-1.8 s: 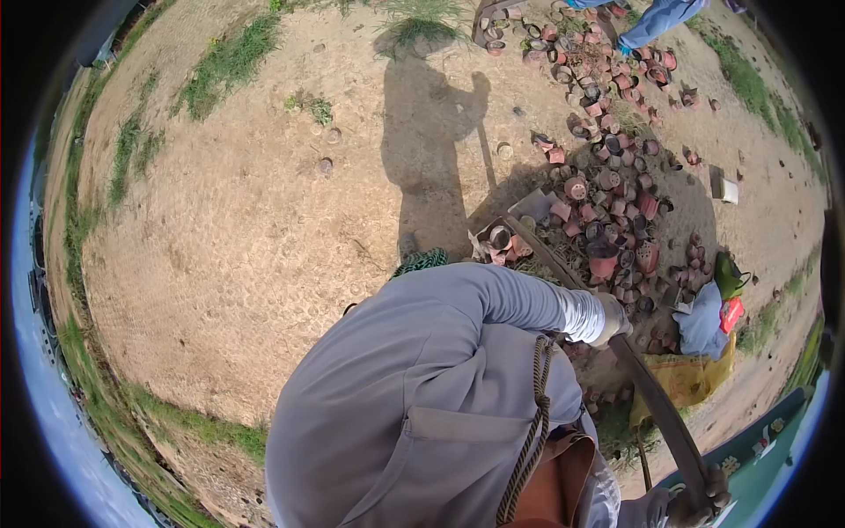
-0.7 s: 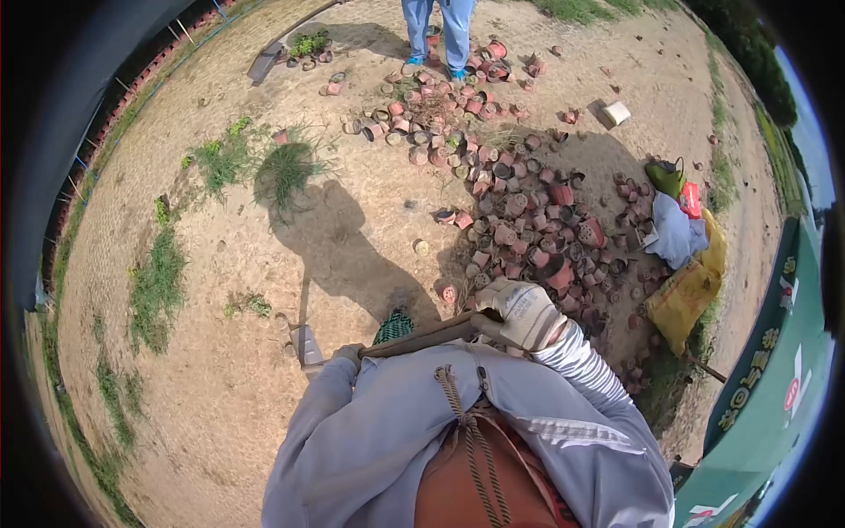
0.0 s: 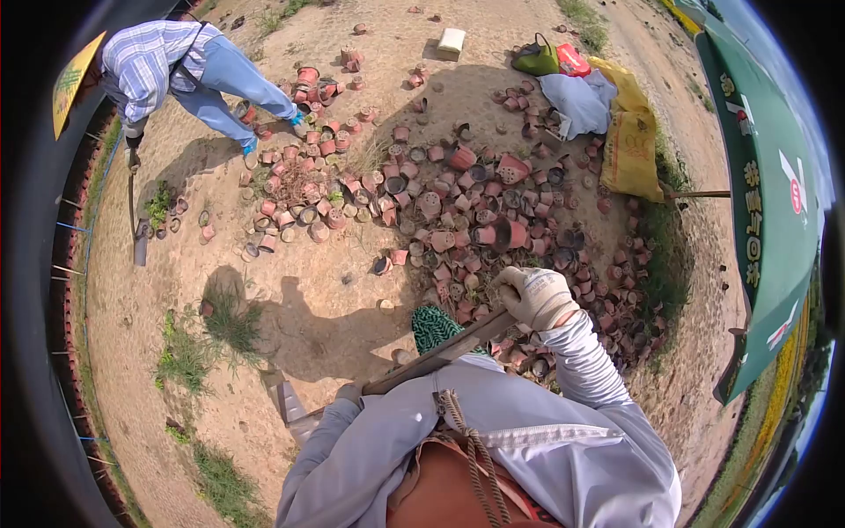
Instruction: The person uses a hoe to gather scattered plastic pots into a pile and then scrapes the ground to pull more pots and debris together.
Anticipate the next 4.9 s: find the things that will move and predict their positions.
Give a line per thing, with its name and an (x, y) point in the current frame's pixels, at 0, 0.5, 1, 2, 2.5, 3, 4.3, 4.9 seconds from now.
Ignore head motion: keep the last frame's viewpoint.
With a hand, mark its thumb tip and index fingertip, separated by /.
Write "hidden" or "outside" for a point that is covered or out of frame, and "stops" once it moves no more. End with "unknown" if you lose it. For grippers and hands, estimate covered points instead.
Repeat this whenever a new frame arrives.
wooden-handled hoe: (403, 374) (451, 204) (428, 61) outside outside outside outside outside
left hand: (367, 396)/(367, 388) (408, 261)/(399, 248) (394, 114)/(389, 116) (449, 11)/(443, 16) (465, 0)/(459, 6) outside outside outside
right hand: (505, 292)/(504, 281) (576, 103)/(575, 95) outside outside outside outside outside outside

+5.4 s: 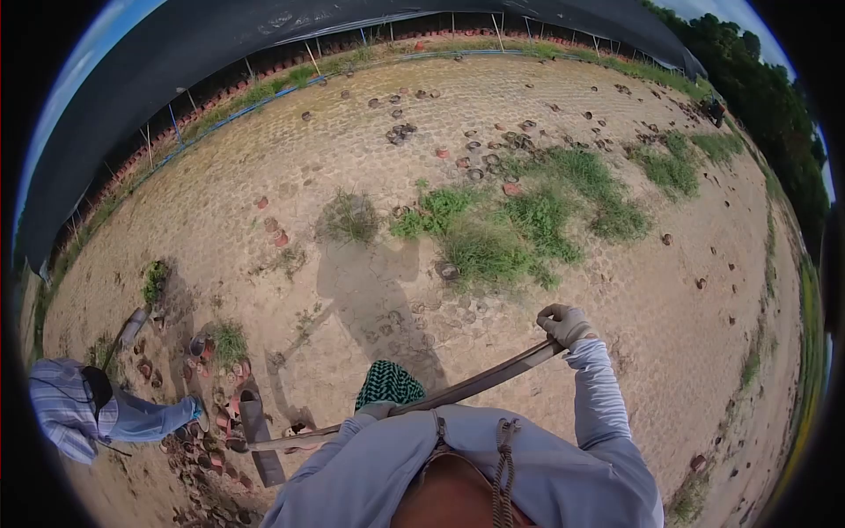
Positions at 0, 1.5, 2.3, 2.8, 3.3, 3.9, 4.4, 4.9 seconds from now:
wooden-handled hoe: (416, 407) (311, 134) (280, 101) (308, 74) (307, 63) (317, 53) (346, 38) (338, 39)
left hand: (398, 417)/(398, 409) (300, 173)/(299, 175) (281, 120)/(278, 125) (307, 91)/(306, 95) (306, 76)/(306, 79) (314, 64)/(316, 65) (345, 44)/(348, 44) (334, 42)/(337, 43)
right hand: (540, 321)/(542, 320) (320, 84)/(321, 85) (314, 59)/(315, 59) (342, 40)/(343, 41) (336, 38)/(340, 39) (339, 35)/(342, 36) (366, 19)/(373, 19) (350, 31)/(355, 34)

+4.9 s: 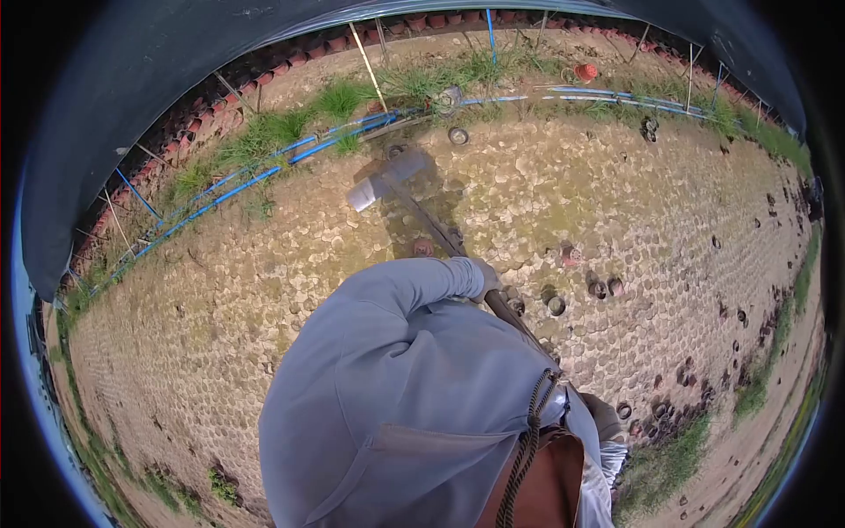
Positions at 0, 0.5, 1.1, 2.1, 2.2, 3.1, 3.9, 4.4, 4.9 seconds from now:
wooden-handled hoe: (495, 301) (417, 184) (489, 329) (441, 152) (434, 164) (448, 286) (487, 335) (560, 181) (616, 154)
crushed red plastic pot: (450, 98) (450, 98) (450, 98) (460, 61) (459, 59) (485, 177) (483, 376) hidden hidden
small black plastic pot: (397, 152) (397, 152) (452, 204) (478, 263) (478, 263) (478, 263) (478, 263) (478, 263) hidden
left hand: (477, 297)/(487, 292) (405, 193)/(413, 188) (475, 326)/(487, 326) (429, 159)/(446, 167) (424, 166)/(443, 178) (437, 277)/(449, 285) (475, 320)/(492, 336) (527, 194)/(538, 196) (578, 173)/(581, 176)
right hand: (570, 413)/(576, 395) (458, 253)/(480, 238) (498, 510)/(537, 494) (407, 230)/(437, 247) (395, 254)/(428, 272) (402, 403)/(424, 406) (423, 498)/(430, 496) (630, 232)/(635, 237) (693, 173)/(696, 185)

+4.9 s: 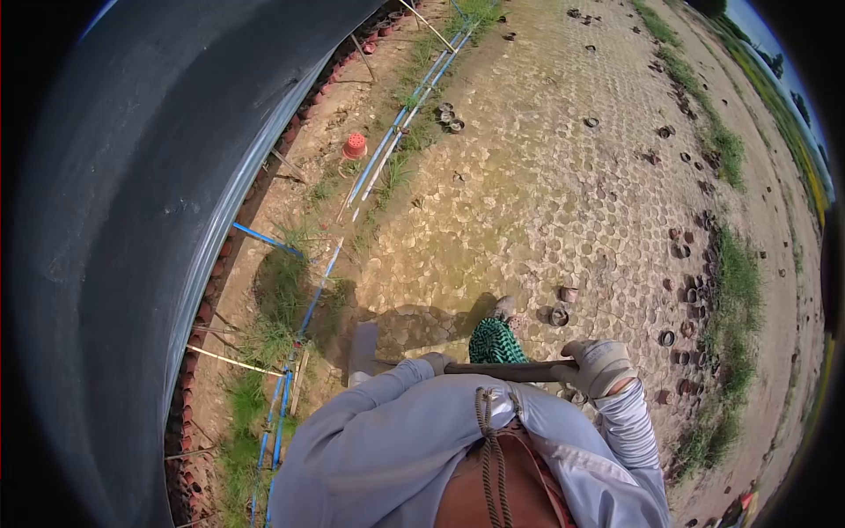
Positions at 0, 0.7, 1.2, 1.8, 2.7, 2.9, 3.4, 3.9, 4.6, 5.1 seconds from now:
wooden-handled hoe: (462, 371) (499, 190) (440, 98) (469, 95) (534, 92) (535, 93) (537, 94) (642, 114) (532, 47) (508, 24)
red plastic pot with drain holes: (355, 145) (355, 145) (355, 145) (392, 78) (489, 81) (489, 81) (489, 81) (579, 58) hidden hidden
small black plastic pot: (456, 127) (456, 127) (456, 127) (456, 127) (456, 127) (456, 127) (491, 62) (569, 91) hidden hidden
small black plastic pot: (446, 117) (446, 117) (446, 117) (446, 117) (446, 117) (454, 105) (485, 54) hidden hidden hidden
small black plastic pot: (445, 108) (445, 108) (445, 108) (445, 108) (445, 108) (453, 96) (489, 50) hidden hidden hidden
left hand: (450, 381)/(455, 367) (493, 212)/(493, 207) (431, 107)/(437, 107) (495, 87)/(498, 88) (556, 96)/(561, 98) (527, 94)/(535, 97) (526, 101)/(531, 102) (635, 124)/(638, 127) (524, 54)/(534, 56) (505, 32)/(510, 34)
right hand: (558, 372)/(571, 359) (604, 186)/(598, 180) (508, 99)/(508, 100) (587, 105)/(588, 107) (647, 101)/(651, 114) (594, 109)/(596, 116) (579, 103)/(581, 111) (721, 102)/(726, 113) (588, 53)/(594, 57) (556, 12)/(559, 17)

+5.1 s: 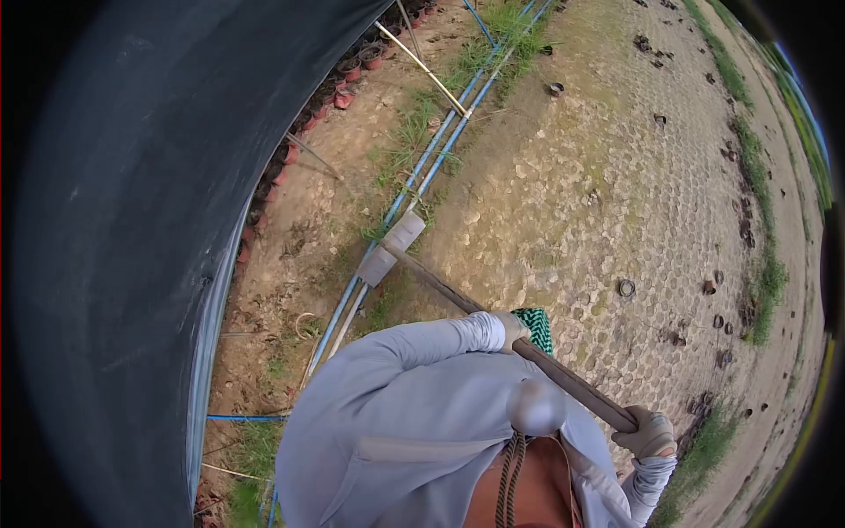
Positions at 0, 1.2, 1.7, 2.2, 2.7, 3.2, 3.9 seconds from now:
wooden-handled hoe: (523, 347) (441, 46) (464, 61) (440, 49) (479, 83) (542, 123) (565, 104)
dented red plastic pot: (343, 98) (343, 98) (343, 98) (402, 5) (446, 32) (492, 52) (500, 41)
left hand: (510, 354)/(525, 339) (428, 58)/(433, 58) (484, 66)/(490, 69) (428, 61)/(433, 63) (512, 90)/(520, 96) (529, 116)/(538, 120) (554, 115)/(560, 119)
right hand: (614, 438)/(624, 417) (507, 51)/(508, 53) (575, 71)/(574, 74) (497, 51)/(498, 55) (600, 105)/(603, 112) (646, 185)/(644, 185) (650, 118)/(652, 121)

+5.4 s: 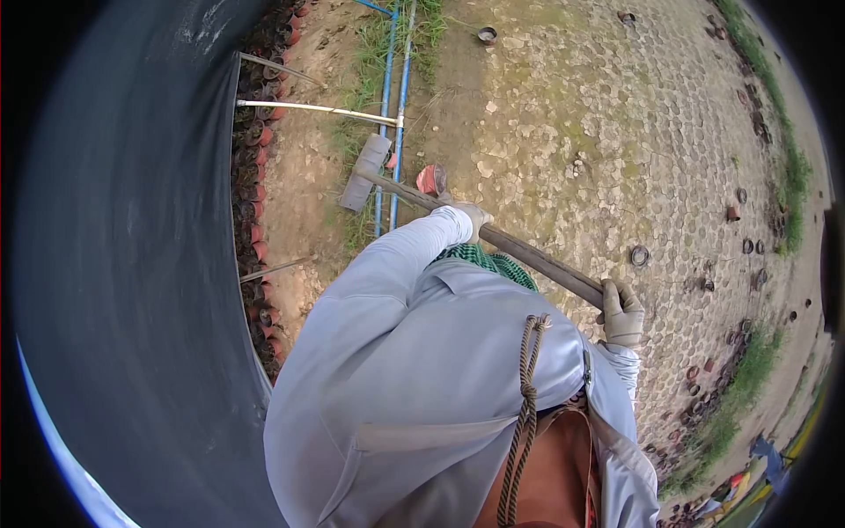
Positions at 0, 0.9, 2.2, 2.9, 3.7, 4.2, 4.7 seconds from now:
wooden-handled hoe: (488, 232) (549, 189) (676, 59) outside (639, 35) (650, 87) (649, 76)
dented red plastic pot: (430, 181) (597, 293) stops
left hand: (474, 238)/(485, 222) (543, 213)/(551, 187) (659, 69)/(664, 70) outside (605, 46)/(611, 49) (603, 76)/(609, 77) (605, 72)/(613, 74)
right hand: (609, 284)/(604, 284) (727, 257)/(726, 228) (809, 162)/(805, 159) outside (709, 73)/(709, 85) (718, 108)/(715, 118) (713, 92)/(710, 94)

